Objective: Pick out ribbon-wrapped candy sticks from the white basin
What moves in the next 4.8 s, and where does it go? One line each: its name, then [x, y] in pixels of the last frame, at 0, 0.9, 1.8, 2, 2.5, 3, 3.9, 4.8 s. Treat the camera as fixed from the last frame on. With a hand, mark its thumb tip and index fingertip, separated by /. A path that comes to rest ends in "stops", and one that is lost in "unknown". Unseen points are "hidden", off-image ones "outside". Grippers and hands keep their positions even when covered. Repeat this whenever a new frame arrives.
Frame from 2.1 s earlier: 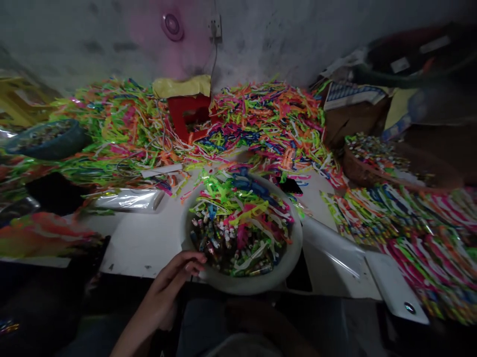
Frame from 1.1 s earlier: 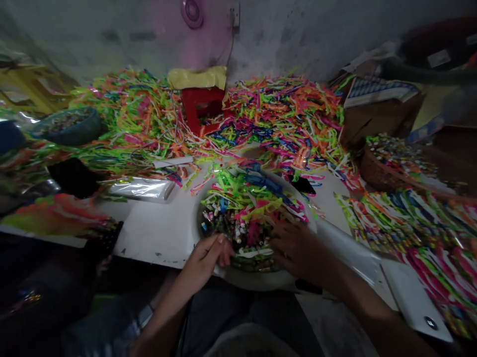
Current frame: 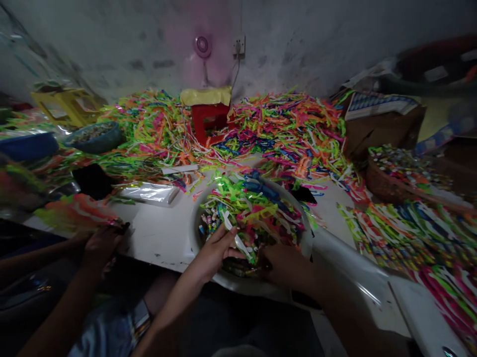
white and green ribbon candy stick: [240, 242] [224, 226] [229, 232] [231, 238] [226, 234] [207, 232] [162, 230] hidden
white and yellow ribbon candy stick: hidden hidden hidden hidden hidden hidden [232, 198] [238, 246]
left hand: [238, 229]/[242, 222] [155, 215]/[168, 220] [185, 217]/[191, 220] [148, 215]/[164, 218] [150, 218]/[165, 218] [184, 210]/[180, 203] [227, 208]/[228, 206] [228, 222]/[229, 217]
right hand: [266, 273]/[263, 268] [253, 259]/[255, 259] [252, 258]/[251, 250] [252, 258]/[248, 254] [251, 257]/[249, 249] [278, 272]/[270, 266] [266, 275]/[252, 277] [270, 250]/[268, 251]

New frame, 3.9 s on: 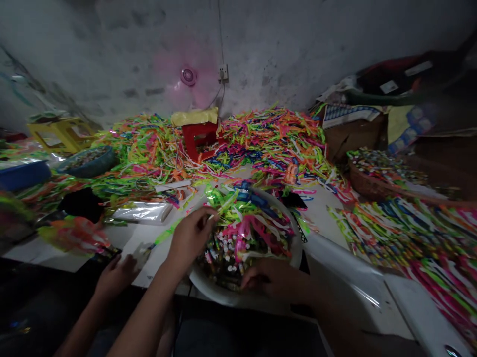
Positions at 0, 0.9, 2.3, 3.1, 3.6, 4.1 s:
white and yellow ribbon candy stick: [222, 209] [229, 257] [228, 249] [215, 250] [166, 249] [166, 249]
left hand: [215, 219]/[218, 217] [218, 233]/[219, 229] [234, 242]/[227, 223] [142, 247]/[143, 240] [163, 231]/[156, 221] [253, 252]/[246, 249]
right hand: [257, 285]/[244, 288] [259, 257]/[259, 259] [249, 270]/[251, 269] [243, 269]/[246, 268] [245, 278]/[254, 275] [272, 267]/[273, 267]

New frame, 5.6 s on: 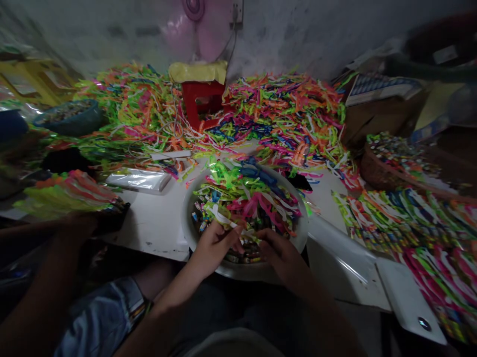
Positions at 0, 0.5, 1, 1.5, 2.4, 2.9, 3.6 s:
white and yellow ribbon candy stick: [236, 226] [186, 213] [151, 196] hidden hidden hidden hidden
pink and white ribbon candy stick: hidden hidden hidden hidden [216, 213] [234, 237] [213, 223]
left hand: [244, 227]/[242, 225] [192, 212]/[191, 208] [191, 198]/[185, 187] unknown
right hand: [258, 243]/[253, 244] [253, 239]/[250, 238] [259, 245]/[258, 237] [263, 240]/[262, 237] [259, 234]/[258, 224] [242, 233]/[240, 236] [238, 252]/[238, 245]

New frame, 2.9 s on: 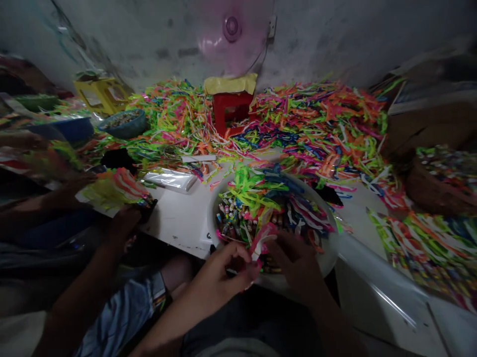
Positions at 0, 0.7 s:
pink and white ribbon candy stick: [260, 242] [239, 226]
left hand: [254, 269]/[249, 265] [247, 225]/[242, 220]
right hand: [268, 239]/[265, 243] [261, 259]/[262, 252]

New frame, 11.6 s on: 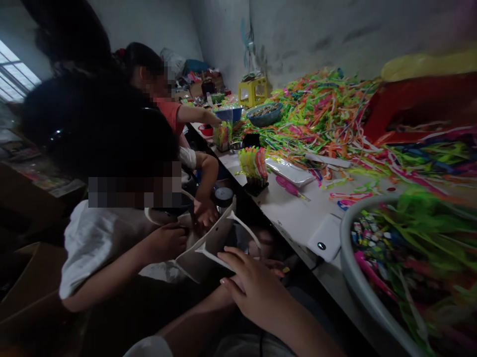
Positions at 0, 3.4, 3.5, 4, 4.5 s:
right hand: [227, 279]/[217, 254] [235, 246]/[227, 235] [232, 251]/[222, 237] [251, 243]/[239, 228] [307, 253]/[296, 254]

